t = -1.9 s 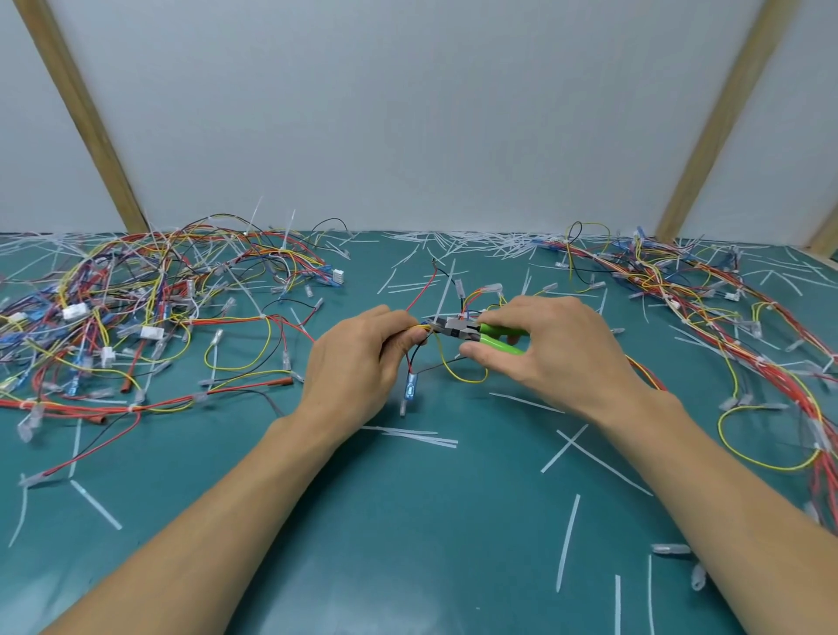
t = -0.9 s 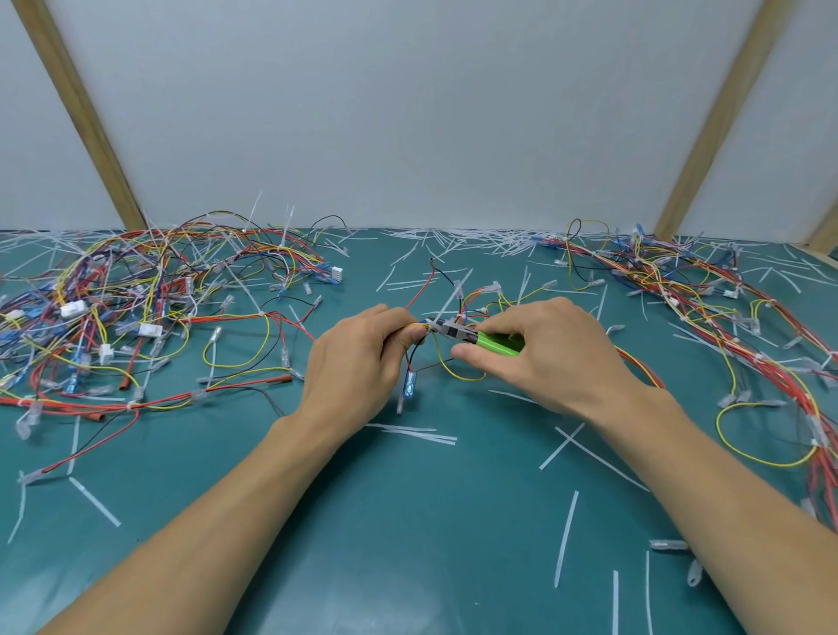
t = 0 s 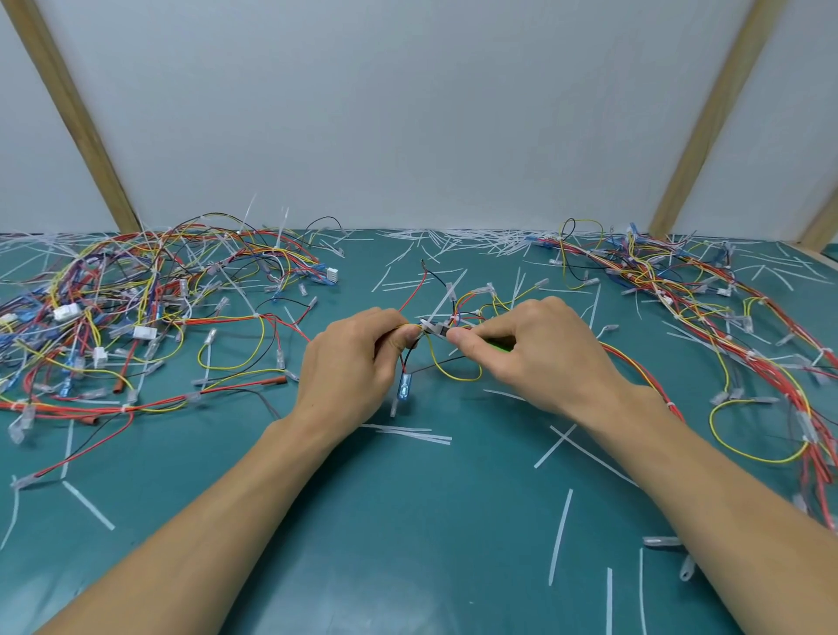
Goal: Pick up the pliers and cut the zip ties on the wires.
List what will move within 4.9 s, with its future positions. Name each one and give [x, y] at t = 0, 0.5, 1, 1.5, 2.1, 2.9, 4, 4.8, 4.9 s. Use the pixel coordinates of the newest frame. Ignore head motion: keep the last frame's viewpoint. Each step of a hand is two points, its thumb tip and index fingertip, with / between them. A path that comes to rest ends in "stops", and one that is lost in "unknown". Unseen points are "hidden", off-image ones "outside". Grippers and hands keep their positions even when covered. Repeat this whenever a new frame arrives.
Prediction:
green-handled cutting pliers: [463, 335] [468, 334] [488, 320] [545, 289] [520, 308] [501, 316] [521, 299] [497, 303] [498, 306]
multicolored wire harness with zip ties: [445, 326] [449, 324] [446, 320] [469, 312] [469, 312] [460, 310] [464, 320] [458, 345] [457, 348]
left hand: [412, 323]/[408, 343] [413, 321]/[409, 342] [410, 316]/[409, 340] [388, 301]/[401, 335] [391, 298]/[405, 333] [382, 291]/[381, 311] [345, 283]/[342, 271] [450, 339]/[430, 349] [448, 343]/[434, 358]
right hand: [452, 323]/[480, 349] [455, 321]/[475, 348] [464, 301]/[488, 345] [514, 278]/[526, 313] [487, 310]/[487, 310] [469, 318]/[476, 326] [485, 309]/[487, 302] [460, 317]/[466, 309] [460, 310]/[467, 305]

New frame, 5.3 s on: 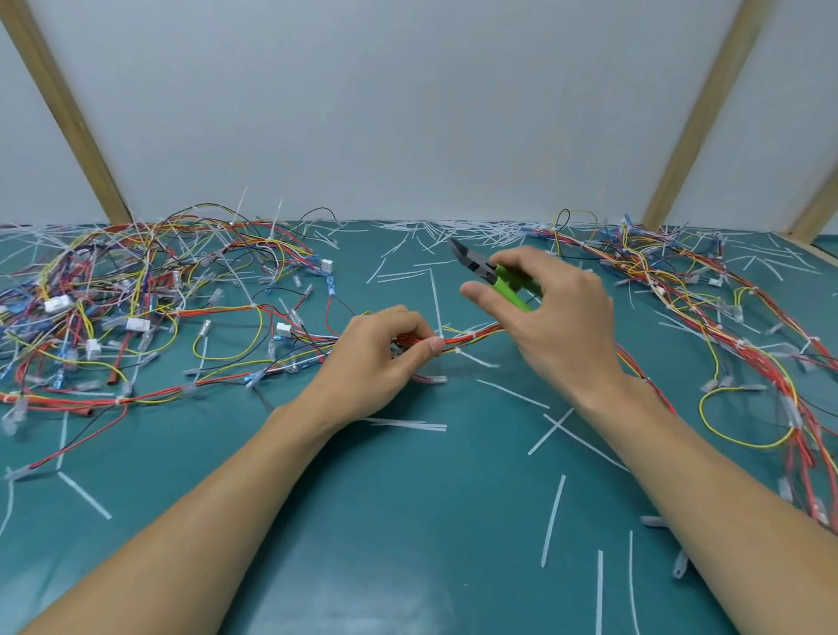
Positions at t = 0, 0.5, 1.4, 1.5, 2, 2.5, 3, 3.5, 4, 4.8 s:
green-handled cutting pliers: [504, 284] [486, 318] [474, 333] [474, 333] [473, 339] [467, 338] [471, 337] [467, 330] [473, 325] [462, 329]
multicolored wire harness with zip ties: [453, 342] [431, 324] [428, 335] [428, 336] [429, 340] [430, 342] [431, 340] [437, 339] [437, 345] [435, 336]
left hand: [440, 341]/[433, 354] [418, 326]/[412, 327] [423, 331]/[415, 332] [423, 333]/[415, 332] [423, 332]/[413, 333] [428, 333]/[416, 333] [428, 333]/[416, 335] [440, 335]/[430, 329] [371, 307]/[373, 300] [404, 312]/[414, 331]
right hand: [467, 277]/[488, 272] [456, 333]/[473, 313] [446, 345]/[451, 323] [446, 344]/[451, 322] [445, 345]/[455, 336] [436, 330]/[474, 350] [440, 330]/[481, 342] [440, 334]/[445, 331] [450, 323]/[457, 340] [437, 335]/[439, 328]

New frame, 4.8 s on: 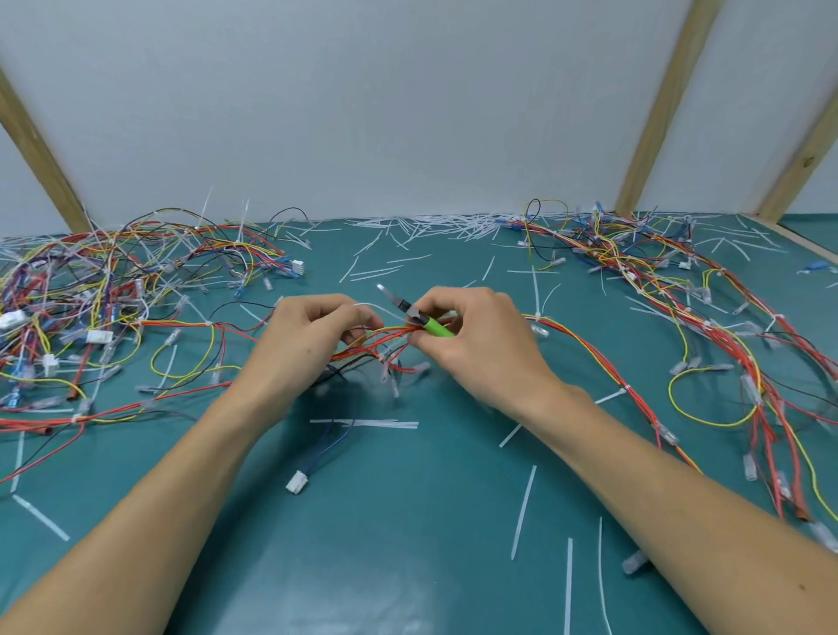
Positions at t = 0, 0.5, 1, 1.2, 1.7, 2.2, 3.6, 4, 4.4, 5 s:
green-handled cutting pliers: [431, 325] [436, 315] [435, 320] [427, 335] [434, 321] [435, 320] [433, 321] [450, 308] [453, 301] [446, 319]
multicolored wire harness with zip ties: [403, 333] [401, 320] [398, 320] [385, 323] [397, 326] [393, 321] [392, 329] [408, 339] [406, 334] [398, 349]
left hand: [370, 310]/[382, 328] [388, 324]/[406, 350] [370, 306]/[382, 327] [366, 295]/[382, 311] [383, 329]/[369, 342] [388, 317]/[394, 342] [361, 304]/[382, 287] [389, 348]/[426, 327] [382, 325]/[386, 323] [354, 318]/[390, 311]
right hand: [406, 332]/[408, 324] [412, 317]/[410, 303] [417, 323]/[412, 310] [410, 339]/[412, 324] [419, 324]/[426, 311] [428, 324]/[419, 304] [408, 328]/[409, 332] [421, 330]/[429, 328] [434, 306]/[433, 321] [405, 331]/[431, 329]

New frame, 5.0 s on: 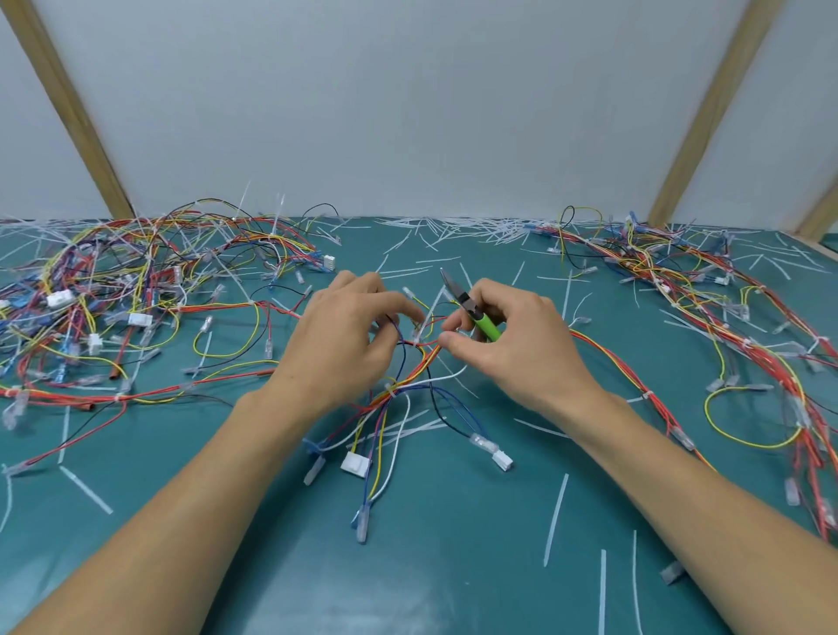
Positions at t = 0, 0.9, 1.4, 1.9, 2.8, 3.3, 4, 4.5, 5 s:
green-handled cutting pliers: [482, 322] [483, 286] [471, 340] [460, 332] [468, 330] [475, 336] [474, 342] stops
multicolored wire harness with zip ties: [432, 348] [432, 313] [417, 321] [415, 322] [424, 329] [430, 332] [432, 338] stops
left hand: [389, 316]/[425, 310] [411, 312]/[407, 321] [402, 307]/[392, 308] [403, 306]/[395, 310] [413, 309]/[405, 311] [418, 313]/[408, 315] [420, 317]/[412, 320] stops
right hand: [440, 331]/[466, 330] [463, 278]/[479, 286] [459, 308]/[465, 341] [454, 317]/[469, 344] [446, 318]/[469, 332] [454, 320]/[484, 356] [440, 322]/[494, 362] [443, 323]/[505, 358] [443, 325]/[501, 362]

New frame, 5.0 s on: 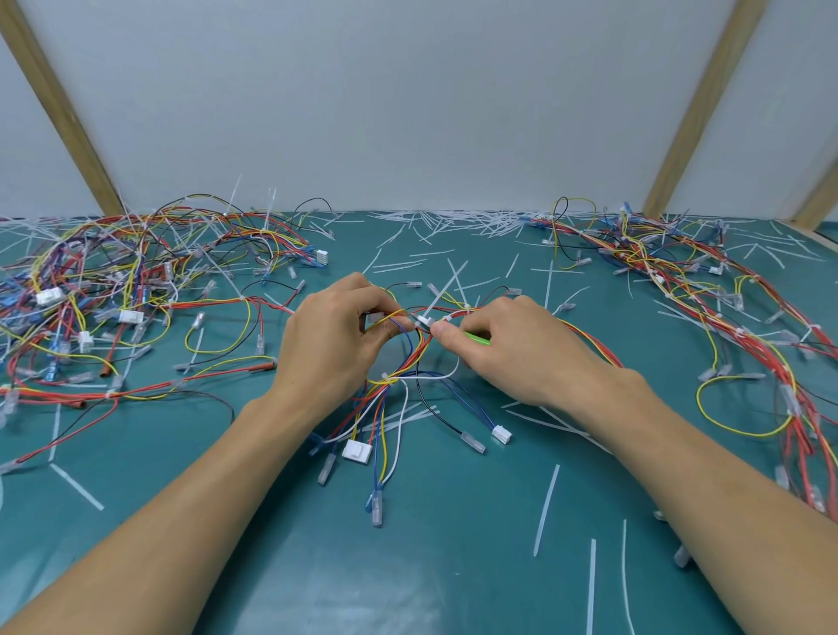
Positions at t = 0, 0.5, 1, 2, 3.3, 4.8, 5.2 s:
green-handled cutting pliers: [466, 336] [467, 336] [467, 337] [467, 337] [485, 302] [495, 301] [489, 305]
multicolored wire harness with zip ties: [424, 334] [425, 334] [425, 335] [424, 334] [438, 331] [436, 327] [438, 320]
left hand: [413, 316]/[405, 318] [414, 317]/[406, 319] [413, 317]/[405, 318] [412, 317]/[404, 317] [410, 330]/[424, 329] [379, 310]/[402, 310] [391, 292]/[404, 287]
right hand: [433, 318]/[493, 354] [433, 318]/[491, 355] [432, 318]/[489, 355] [432, 318]/[484, 355] [465, 303]/[472, 298] [467, 322]/[478, 332] [477, 320]/[471, 319]

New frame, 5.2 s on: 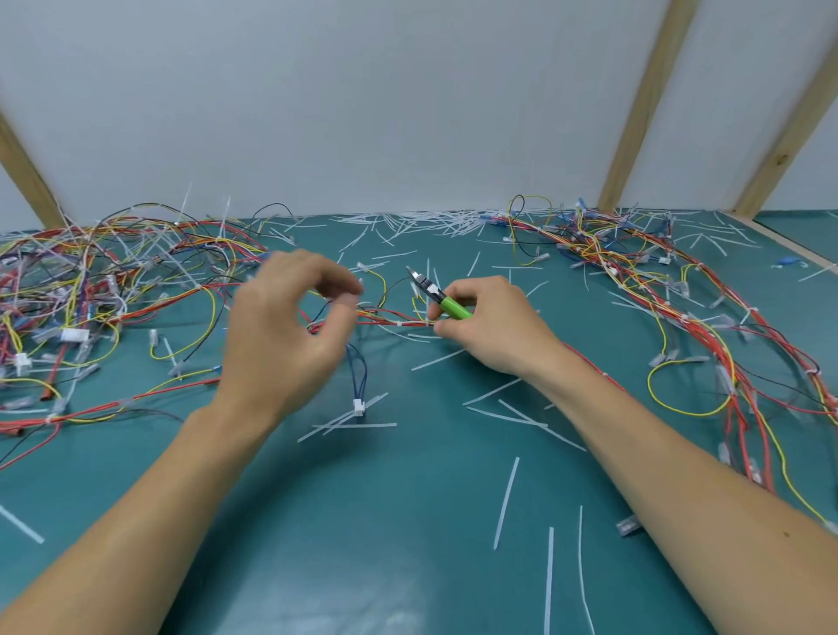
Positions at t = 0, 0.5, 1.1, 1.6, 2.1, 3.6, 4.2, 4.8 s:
green-handled cutting pliers: [448, 304] [445, 289] [440, 289] [452, 295] [438, 291] [419, 320] [421, 326] [423, 335]
multicolored wire harness with zip ties: [398, 322] [394, 310] [393, 325] [384, 321] [379, 316] [370, 322] [372, 324] [376, 330]
left hand: [344, 296]/[357, 290] [390, 332]/[385, 299] [378, 321]/[378, 331] [362, 315]/[365, 332] [348, 309]/[353, 319] [355, 310]/[360, 315] [356, 312]/[361, 320] [360, 319]/[365, 329]
right hand: [438, 319]/[431, 319] [432, 323]/[406, 297] [417, 327]/[395, 305] [420, 289]/[446, 312] [412, 299]/[434, 290] [399, 317]/[439, 340] [398, 324]/[428, 338] [397, 335]/[425, 350]

